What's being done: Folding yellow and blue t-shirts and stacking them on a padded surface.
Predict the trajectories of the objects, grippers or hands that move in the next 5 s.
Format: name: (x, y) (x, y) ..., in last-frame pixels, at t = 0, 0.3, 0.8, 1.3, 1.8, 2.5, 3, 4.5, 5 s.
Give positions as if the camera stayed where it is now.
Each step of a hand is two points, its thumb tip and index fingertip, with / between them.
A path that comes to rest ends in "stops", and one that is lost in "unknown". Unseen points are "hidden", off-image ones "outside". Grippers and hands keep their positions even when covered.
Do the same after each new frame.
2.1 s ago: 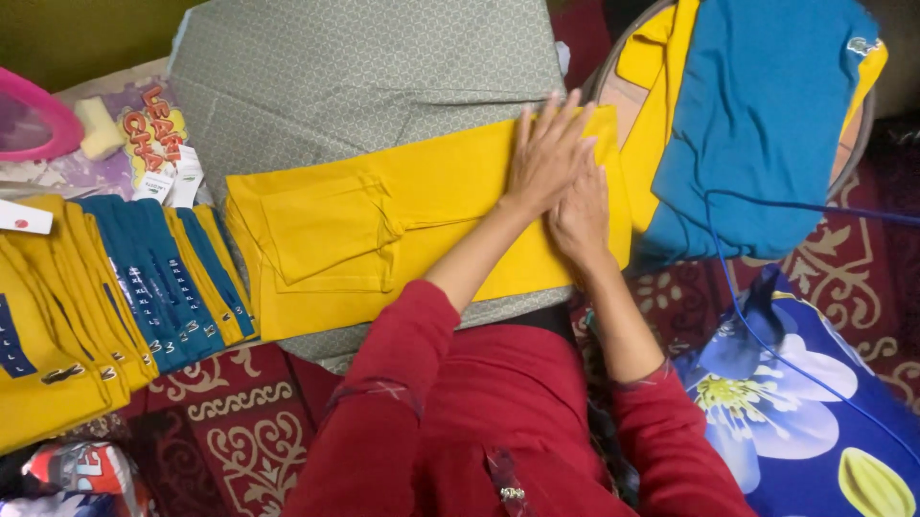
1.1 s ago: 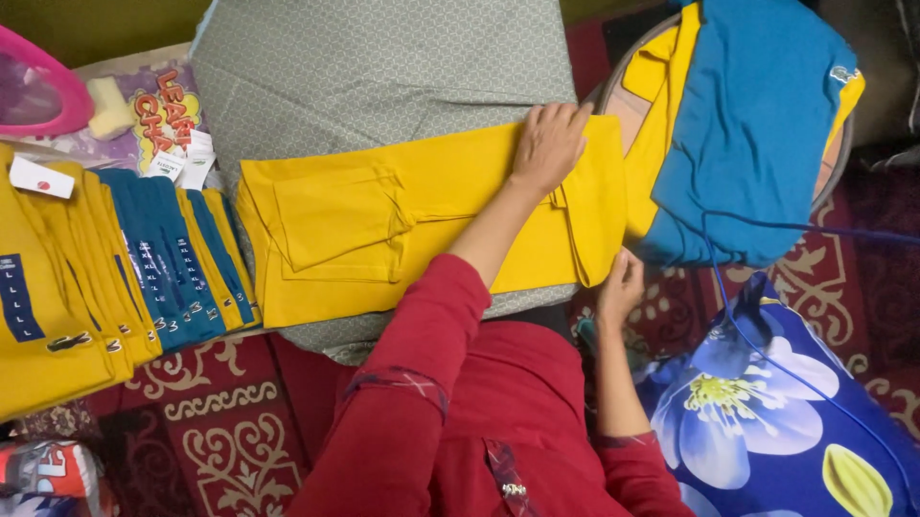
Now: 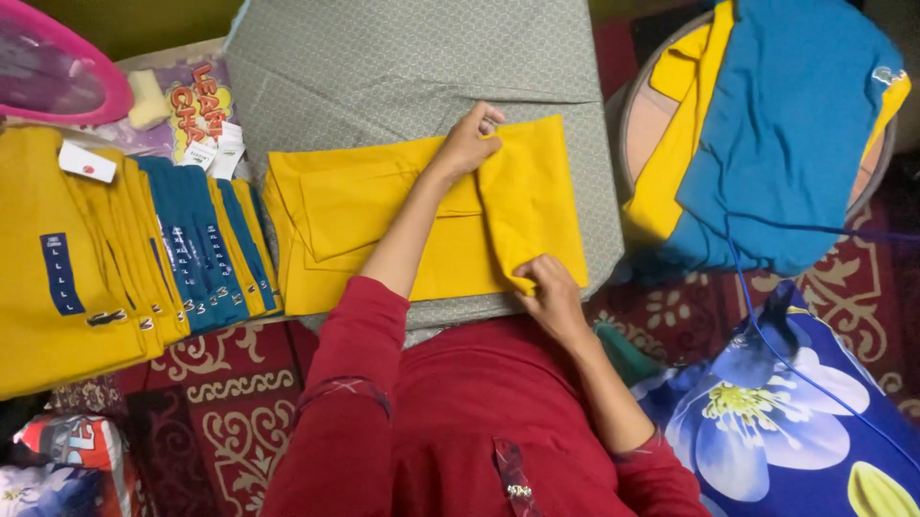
left hand: (496, 147)/(501, 121) (520, 123)/(505, 123) (565, 126)/(561, 109) (521, 173)/(511, 136) (540, 251)/(532, 196) (528, 306)/(533, 278) (521, 135)/(507, 108) (362, 173)/(325, 153) (495, 266)/(476, 222)
right hand: (512, 287)/(518, 277) (491, 265)/(495, 240) (509, 222)/(530, 182) (521, 205)/(524, 173) (521, 147)/(530, 107) (520, 201)/(527, 164) (518, 231)/(533, 189) (519, 234)/(528, 196) (565, 201)/(602, 180)

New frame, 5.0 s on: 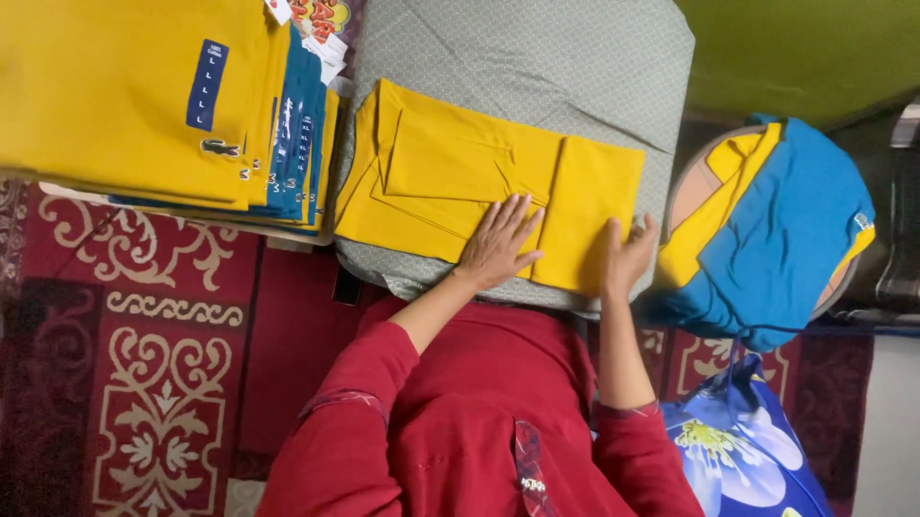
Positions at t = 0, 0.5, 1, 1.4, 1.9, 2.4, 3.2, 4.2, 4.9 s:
yellow t-shirt: (489, 192) (592, 207) (521, 199) stops
left hand: (543, 253)/(542, 208) (572, 263)/(580, 242) (496, 164)/(494, 177) (467, 155)/(458, 152) (476, 118)/(457, 122) (534, 167)/(521, 134) (508, 147)/(498, 114) (541, 228)/(541, 194) (478, 231)/(471, 195)
right hand: (611, 220)/(650, 212) (731, 206)/(738, 205) (614, 183)/(616, 163) (567, 157)/(582, 131) (529, 182)/(547, 153) (551, 168)/(569, 142) (550, 165)/(569, 141) (541, 212)/(551, 180) (482, 233)/(486, 198)

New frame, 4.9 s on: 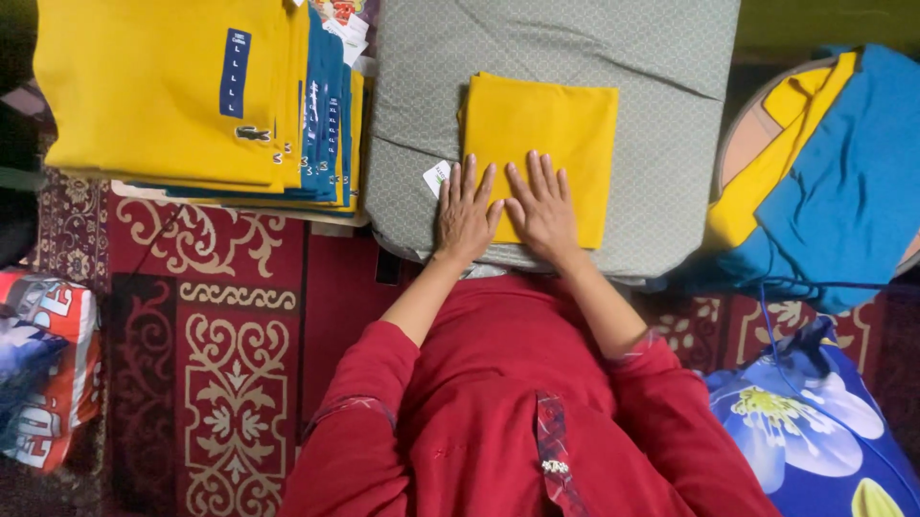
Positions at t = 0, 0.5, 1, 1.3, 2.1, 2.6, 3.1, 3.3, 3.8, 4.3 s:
yellow t-shirt: (539, 162) (539, 162) (539, 162) (539, 162) (545, 156) (537, 125) (547, 180) stops
left hand: (502, 200)/(493, 164) (528, 166)/(513, 130) (543, 123)/(535, 90) (567, 133)/(563, 102) (515, 216)/(501, 173) (502, 121)/(528, 131) (471, 122)/(454, 106) (552, 202)/(534, 162) (536, 128)/(504, 98) (528, 117)/(504, 87)
right hand: (505, 202)/(508, 165) (536, 195)/(547, 158) (561, 126)/(580, 95) (570, 127)/(587, 94) (588, 147)/(609, 122) (538, 130)/(547, 121) (546, 209)/(548, 193) (549, 201)/(555, 165) (547, 133)/(559, 102) (560, 152)/(583, 116)

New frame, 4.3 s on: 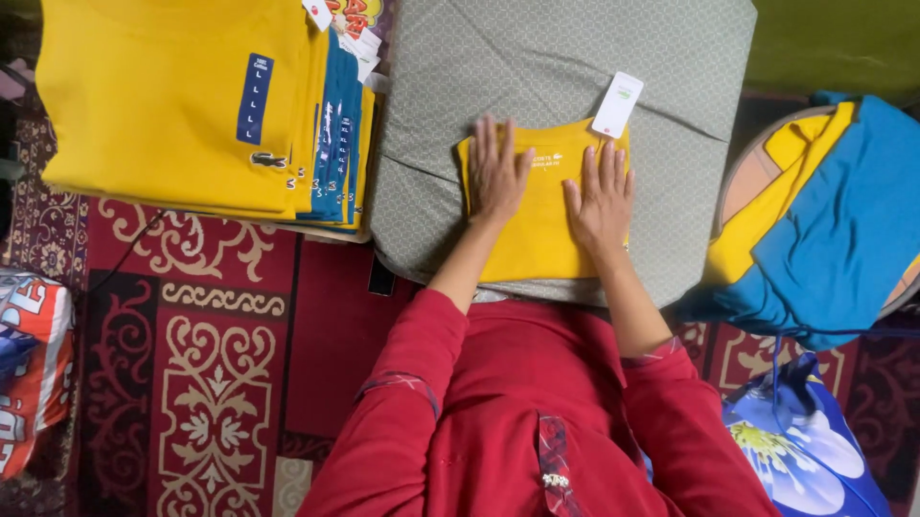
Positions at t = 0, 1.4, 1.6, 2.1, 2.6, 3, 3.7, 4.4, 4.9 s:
yellow t-shirt: (546, 204) (546, 204) (546, 204) (551, 197) (560, 181) (560, 181) (560, 182) (568, 179) (561, 184)
left hand: (535, 146)/(512, 114) (534, 176)/(517, 140) (531, 151)/(508, 117) (493, 148)/(476, 127) (555, 209)/(533, 168) (537, 147)/(504, 112) (496, 107)/(489, 103) (536, 179)/(511, 145) (506, 156)/(494, 168)
right hand: (564, 183)/(589, 148) (541, 188)/(557, 150) (558, 180)/(577, 144) (584, 159)/(616, 161) (569, 212)/(601, 178) (577, 177)/(611, 147) (516, 189)/(528, 152) (593, 210)/(623, 180) (609, 182)/(631, 184)

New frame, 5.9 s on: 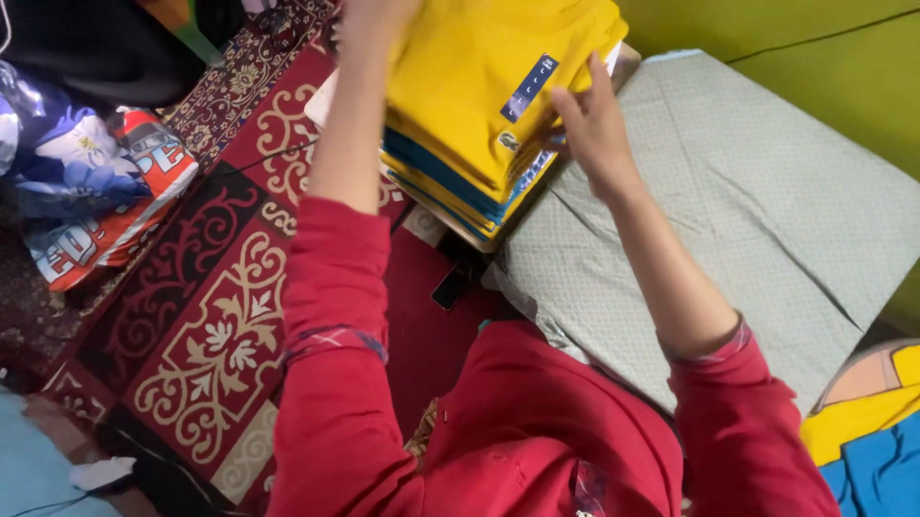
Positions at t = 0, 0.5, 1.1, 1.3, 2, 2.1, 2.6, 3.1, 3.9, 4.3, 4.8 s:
yellow t-shirt: (489, 75) (482, 81) (431, 12) stops
blue t-shirt: (880, 477) (880, 477) (880, 477) (880, 477) (880, 477) (880, 477) (880, 477) outside outside outside (731, 268)
right hand: (556, 88)/(585, 44) (665, 160)/(702, 127) (719, 243)/(752, 226) (727, 247)/(758, 231) (733, 252)/(764, 237) (735, 257)/(766, 242) (789, 342)/(817, 337) (796, 432)/(840, 449) outside outside (796, 353)/(822, 370)

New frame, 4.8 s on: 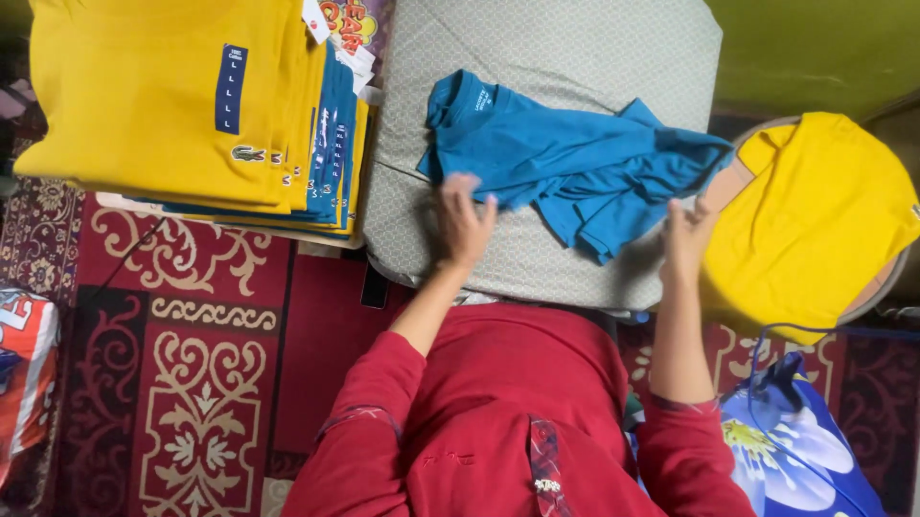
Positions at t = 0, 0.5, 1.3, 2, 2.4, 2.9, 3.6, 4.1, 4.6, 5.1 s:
blue t-shirt: (575, 161) (590, 163) (552, 92) (564, 62) (570, 64) (575, 115) (563, 166) (568, 153) stops
left hand: (496, 190)/(483, 175) (441, 137)/(447, 138) (445, 114)/(445, 104) (555, 41)/outside (535, 85)/(540, 82) (428, 186)/(433, 175) (373, 203)/(356, 209) (403, 193)/(388, 177) (476, 130)/(452, 99) (397, 38)/(394, 13)
right hand: (673, 201)/(702, 202) (732, 199)/(721, 182) (647, 141)/(659, 120) (646, 64)/(666, 28) (638, 154)/(656, 148) (840, 224)/(832, 216) (563, 200)/(573, 170) (637, 196)/(665, 172) (581, 164)/(598, 133) (577, 133)/(598, 101)

